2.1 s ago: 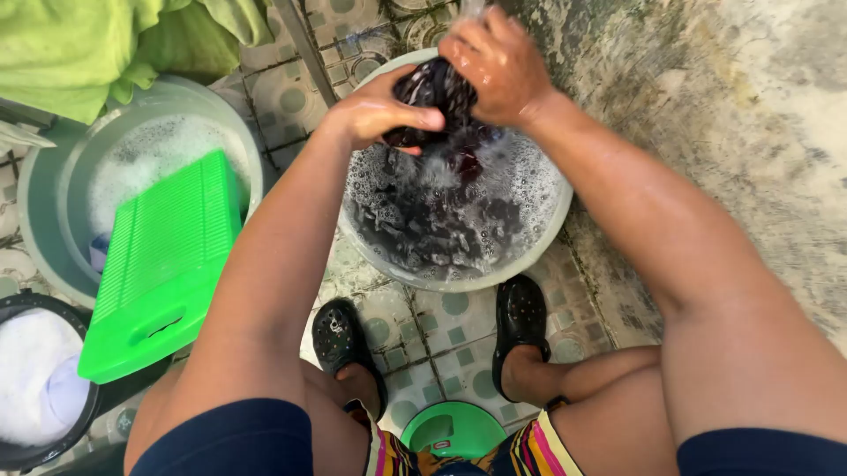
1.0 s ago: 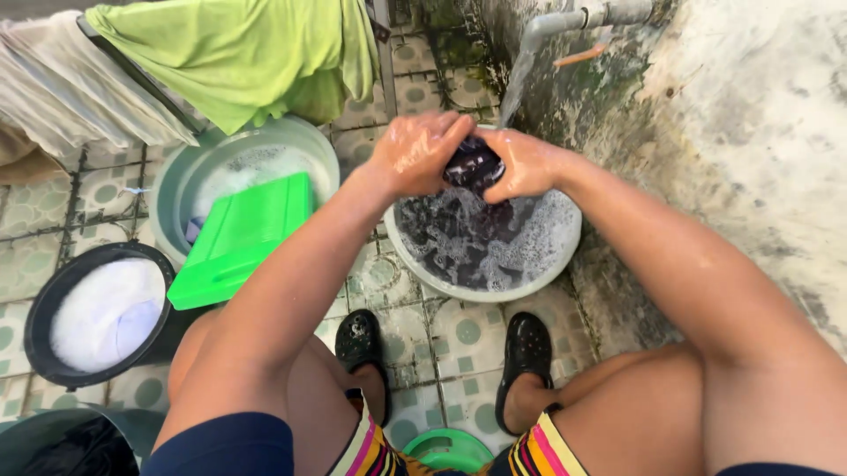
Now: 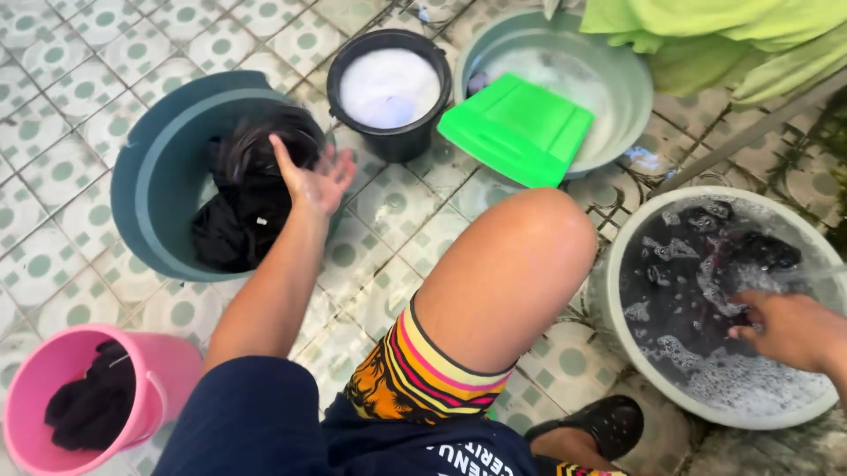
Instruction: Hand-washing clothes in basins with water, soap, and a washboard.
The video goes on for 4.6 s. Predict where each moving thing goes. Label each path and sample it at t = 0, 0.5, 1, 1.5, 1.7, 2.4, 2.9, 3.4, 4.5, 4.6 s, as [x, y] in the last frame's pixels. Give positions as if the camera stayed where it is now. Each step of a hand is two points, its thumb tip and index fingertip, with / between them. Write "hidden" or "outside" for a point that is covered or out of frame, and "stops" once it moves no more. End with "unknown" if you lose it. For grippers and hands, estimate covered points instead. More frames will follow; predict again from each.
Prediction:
pair of black socks: hidden hidden [648, 272] [835, 198] [776, 202] [638, 230] [754, 249] [754, 263] outside [842, 243]
left hand: [275, 140]/[325, 146] [646, 147]/[652, 109] [642, 240]/[642, 208] [808, 240]/outside [757, 227]/[759, 202] [631, 265]/[620, 251] [689, 238]/[666, 221] [800, 217]/[792, 238] outside/[811, 237] outside/[811, 232]
right hand: [729, 327]/[731, 292] [630, 275]/[658, 238] [679, 266]/[672, 267] outside [791, 220]/[788, 211] [630, 215]/[645, 203] [819, 227]/[829, 223] [832, 315]/[812, 296] outside outside

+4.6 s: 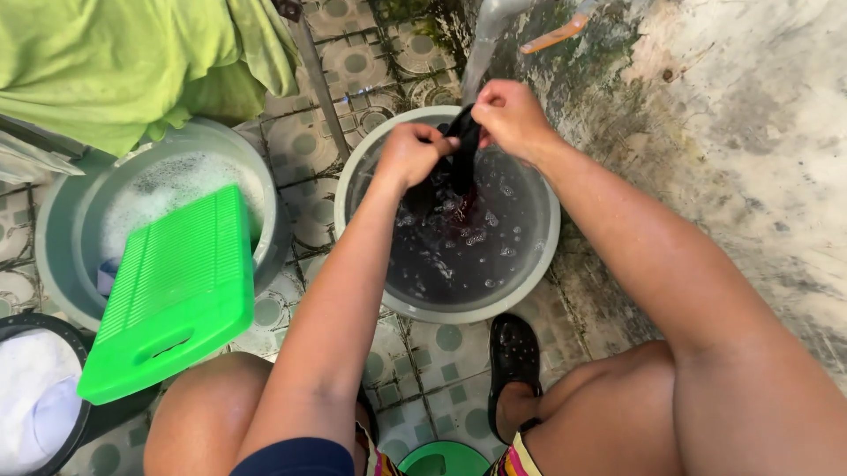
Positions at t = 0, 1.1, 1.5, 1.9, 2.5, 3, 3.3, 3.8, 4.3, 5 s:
pair of black socks: [459, 148] [463, 115] [453, 130] [448, 127] [470, 131] [459, 139] [462, 132] [474, 140] [471, 133] [464, 144]
left hand: [457, 142]/[442, 155] [452, 74]/[446, 105] [435, 100]/[421, 73] [427, 98]/[400, 81] [463, 133]/[451, 139] [449, 97]/[440, 116] [451, 88]/[445, 107] [465, 114]/[457, 113] [450, 134]/[441, 118] [446, 122]/[469, 119]
right hand: [476, 110]/[478, 113] [501, 71]/[498, 56] [502, 86]/[490, 89] [461, 133]/[460, 139] [472, 131]/[493, 118] [473, 90]/[477, 98] [480, 75]/[481, 85] [477, 75]/[481, 90] [512, 96]/[517, 106] [474, 131]/[471, 114]

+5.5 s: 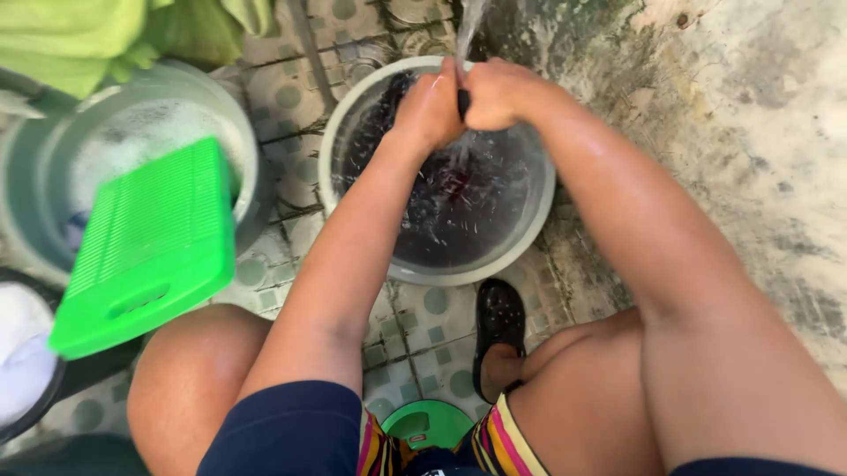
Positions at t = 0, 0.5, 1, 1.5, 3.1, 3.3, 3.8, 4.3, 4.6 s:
pair of black socks: [462, 102] [435, 115] [234, 260] outside hidden hidden hidden hidden hidden
black shorts with red stripes: hidden hidden [408, 193] [408, 193] [371, 89] [411, 107] [364, 152] [398, 185] [406, 175]
left hand: [453, 120]/[449, 72] [448, 112]/[441, 69] [396, 273]/[390, 255] outside [372, 185]/[350, 157] [362, 155]/[345, 152] [338, 121]/[346, 109] [332, 141]/[305, 196] [282, 117]/[259, 129]
right hand: [482, 116]/[482, 107] [445, 90]/[443, 28] [506, 207]/[501, 178] [497, 199]/[486, 164] outside [467, 44]/[472, 25] [367, 197]/[368, 155] [467, 144]/[478, 128] [514, 148]/[517, 128]

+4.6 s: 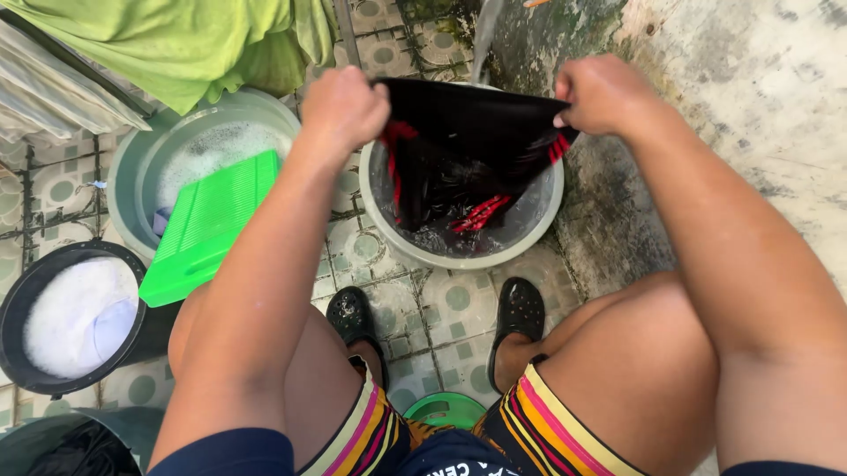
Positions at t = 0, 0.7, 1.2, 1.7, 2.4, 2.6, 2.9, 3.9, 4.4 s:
black shorts with red stripes: [466, 148] [405, 166] [429, 149] [453, 169] [452, 144] [447, 100] [407, 89] [473, 105] [458, 103]
left hand: [379, 87]/[357, 99] [391, 77]/[380, 71] [355, 82]/[358, 79] [319, 150]/[337, 158] [463, 104]/[423, 70] [455, 24]/outside [356, 11]/outside [474, 92]/[454, 61] [430, 68]/[460, 83]
right hand: [564, 118]/[567, 100] [458, 193]/[420, 158] [510, 145]/[501, 119] [593, 109]/[569, 118] [497, 57]/[518, 51] [488, 50]/outside [424, 147]/[434, 129] [483, 159]/[487, 73] [479, 87]/[472, 58]

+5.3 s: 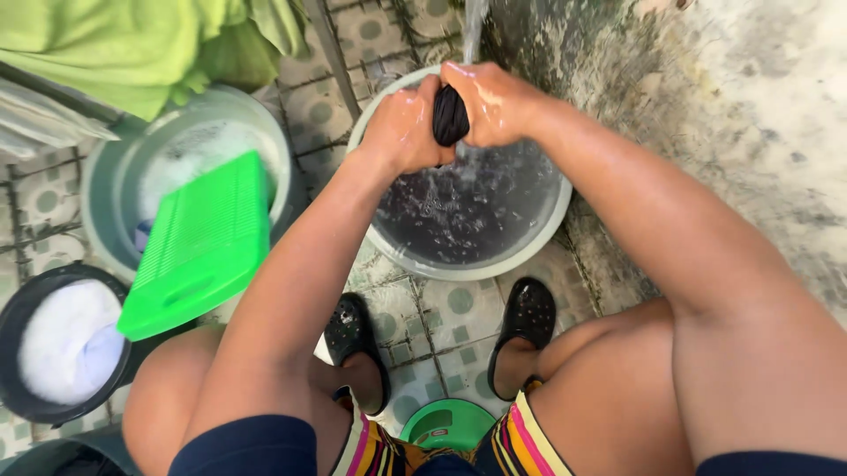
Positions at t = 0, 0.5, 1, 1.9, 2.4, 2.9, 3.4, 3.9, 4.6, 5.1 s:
black shorts with red stripes: [450, 115] [438, 129] [446, 102] [72, 452] hidden hidden hidden hidden hidden hidden
maroon patterned garment: hidden hidden hidden [369, 222] [369, 222] [369, 222] [431, 226] [432, 180] [437, 161] [469, 151]
left hand: [445, 149]/[432, 90] [408, 94]/[415, 91] [470, 130]/[436, 73] outside [71, 446]/[28, 412] [129, 369]/[107, 346] [348, 248]/[335, 201] [435, 216]/[426, 207] [409, 242]/[404, 212] [454, 212]/[407, 132]
right hand: [460, 133]/[449, 89] [465, 102]/[434, 77] unknown

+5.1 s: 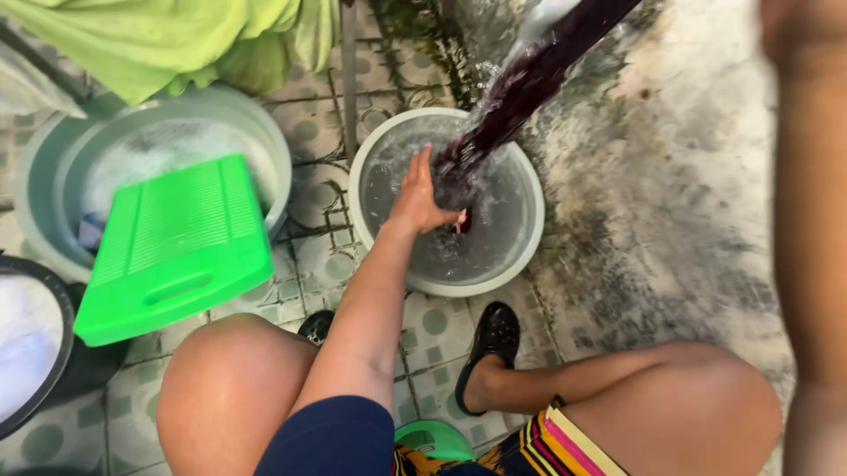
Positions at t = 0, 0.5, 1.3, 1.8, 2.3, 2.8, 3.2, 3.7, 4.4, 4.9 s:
maroon patterned garment: [499, 160] [586, 135] [448, 158] [500, 136] [484, 161] [482, 113] [489, 118] [488, 134] [502, 145] [499, 140]
left hand: [462, 220]/[428, 143] [499, 151]/[490, 143] [380, 156]/[376, 149] [496, 202]/[464, 126] [458, 131]/[450, 112] [441, 133]/[449, 128] [488, 154]/[472, 97] [461, 168]/[466, 109] [490, 175]/[481, 147] [476, 121]/[457, 101]

